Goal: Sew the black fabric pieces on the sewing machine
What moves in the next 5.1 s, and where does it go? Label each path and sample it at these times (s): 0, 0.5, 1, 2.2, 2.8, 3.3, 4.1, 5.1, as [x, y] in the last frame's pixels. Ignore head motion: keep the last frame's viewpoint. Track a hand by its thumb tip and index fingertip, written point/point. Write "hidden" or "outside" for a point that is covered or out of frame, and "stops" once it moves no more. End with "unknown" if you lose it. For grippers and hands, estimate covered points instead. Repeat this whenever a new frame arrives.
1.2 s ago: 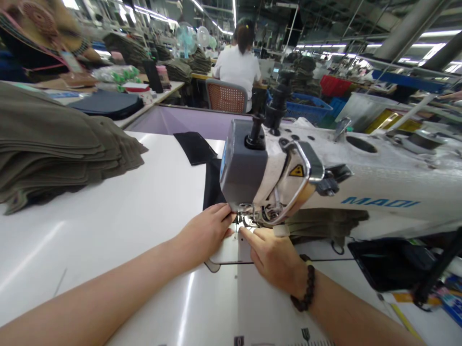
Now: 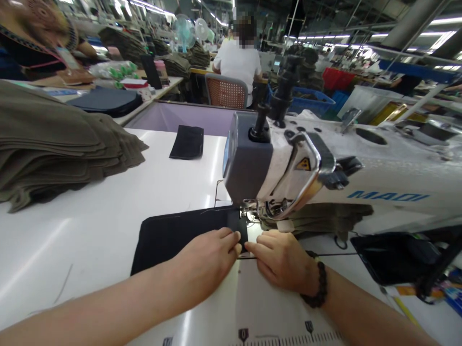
folded black fabric piece: [188, 238] [192, 212] [193, 204] [194, 176] stops
olive fabric piece with black backing: hidden hidden hidden [331, 345] [188, 327] [201, 304] [192, 311] [194, 309]
left hand: [230, 256]/[238, 255] [229, 231]/[241, 224] [226, 222]/[240, 216] outside outside/[147, 344] [139, 331]/[151, 279] [130, 333]/[146, 293] [130, 329]/[143, 293]
right hand: [256, 251]/[249, 254] [272, 225]/[269, 226] [286, 211]/[284, 216] outside outside [260, 312]/[267, 262] [256, 306]/[250, 289] [254, 300]/[247, 280]

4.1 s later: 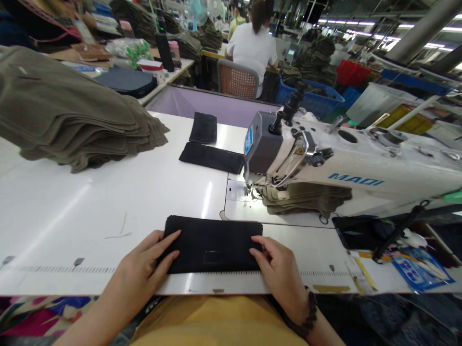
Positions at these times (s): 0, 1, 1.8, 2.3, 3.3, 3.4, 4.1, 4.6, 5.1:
olive fabric piece with black backing: [213, 246] [213, 246] [214, 248] [215, 244] [225, 214] [228, 205] [237, 187] stops
left hand: [176, 251]/[180, 234] [175, 249]/[177, 234] [170, 246]/[175, 237] [208, 248]/[209, 234] [229, 223]/[228, 202] [232, 209]/[233, 193] [244, 194]/[245, 187] [243, 190]/[244, 185] [243, 189]/[242, 185]
right hand: [256, 248]/[251, 240] [254, 245]/[249, 236] [250, 243]/[250, 237] [228, 249]/[222, 237] [240, 242]/[239, 234] [245, 235]/[244, 230] [252, 213]/[248, 204] [251, 210]/[249, 200] [251, 209]/[248, 198]

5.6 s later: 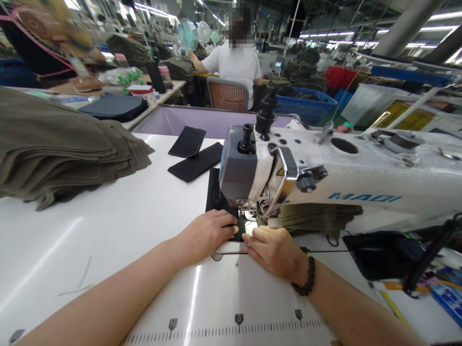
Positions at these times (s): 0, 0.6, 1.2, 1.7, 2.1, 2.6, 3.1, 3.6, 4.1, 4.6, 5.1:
olive fabric piece with black backing: [224, 205] [220, 191] [217, 186] [216, 187] [190, 232] [192, 239] [194, 215] [196, 202] [195, 182] [211, 240] [222, 213]
left hand: [235, 233]/[235, 233] [235, 221]/[235, 222] [234, 217]/[234, 215] [234, 218]/[234, 216] [235, 255]/[230, 247] [230, 254]/[229, 259] [230, 233]/[236, 231] [230, 221]/[236, 216] [174, 196]/[192, 174] [206, 252]/[216, 239] [234, 233]/[237, 222]
right hand: [244, 247]/[243, 241] [245, 234]/[241, 224] [244, 234]/[242, 225] [243, 234]/[242, 223] [244, 243]/[241, 236] [241, 263]/[247, 257] [241, 242]/[240, 229] [242, 239]/[240, 224] [242, 240]/[241, 224] [244, 245]/[241, 236] [243, 246]/[242, 238]

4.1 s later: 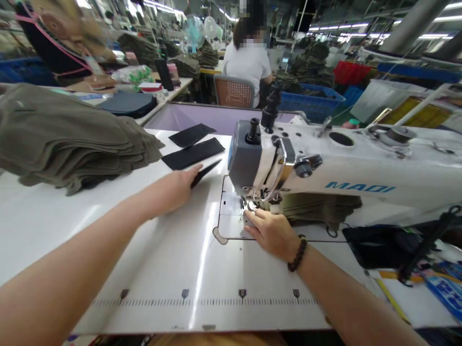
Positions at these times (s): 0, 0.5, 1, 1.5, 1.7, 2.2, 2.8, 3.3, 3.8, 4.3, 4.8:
olive fabric piece with black backing: [204, 173] [218, 227] [229, 202] [229, 196] [229, 196] [229, 195] [225, 186] [225, 175] [206, 220] [203, 216] [203, 210]
left hand: [185, 186]/[201, 166] [213, 235]/[223, 225] [238, 220]/[241, 211] [239, 216]/[242, 212] [240, 215]/[242, 213] [240, 220]/[241, 219] [241, 218]/[242, 218] [240, 212]/[238, 214] [246, 233]/[237, 228] [240, 241]/[237, 242] unknown
right hand: [246, 227]/[245, 213] [247, 231]/[244, 223] [247, 233]/[246, 225] [247, 229]/[244, 220] [248, 228]/[245, 221] [247, 229]/[246, 224] [247, 226]/[244, 218] [248, 223]/[245, 214] [248, 227]/[245, 222] [245, 248]/[249, 246] [246, 237]/[248, 236]

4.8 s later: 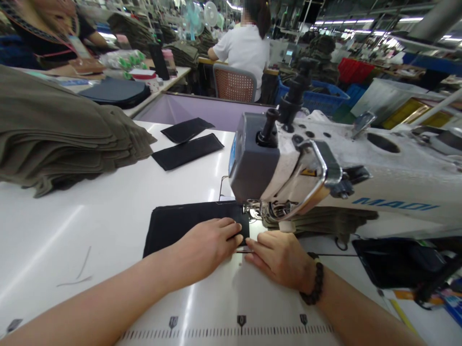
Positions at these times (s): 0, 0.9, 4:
olive fabric piece with black backing: [196, 228] [198, 200] [188, 153]
right hand: [247, 254]/[249, 249] [289, 211]/[286, 216] [332, 269]/[331, 245]

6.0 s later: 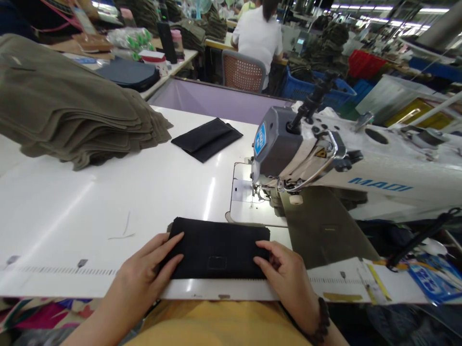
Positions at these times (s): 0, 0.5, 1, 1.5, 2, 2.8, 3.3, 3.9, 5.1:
olive fabric piece with black backing: [218, 249] [215, 249] [215, 249] [215, 249] [218, 253] [220, 253] [218, 254] [218, 248] [229, 205]
left hand: [179, 256]/[180, 236] [176, 257]/[178, 236] [174, 258]/[177, 237] [174, 256]/[177, 238] [166, 255]/[177, 243] [164, 258]/[177, 246] [168, 250]/[176, 245] [212, 248]/[213, 238] [230, 212]/[232, 198]
right hand: [259, 256]/[256, 245] [260, 249]/[255, 239] [260, 249]/[254, 240] [259, 250]/[254, 237] [256, 251]/[255, 239] [257, 252]/[257, 239] [255, 250]/[254, 240] [232, 255]/[222, 246] [252, 241]/[246, 224]

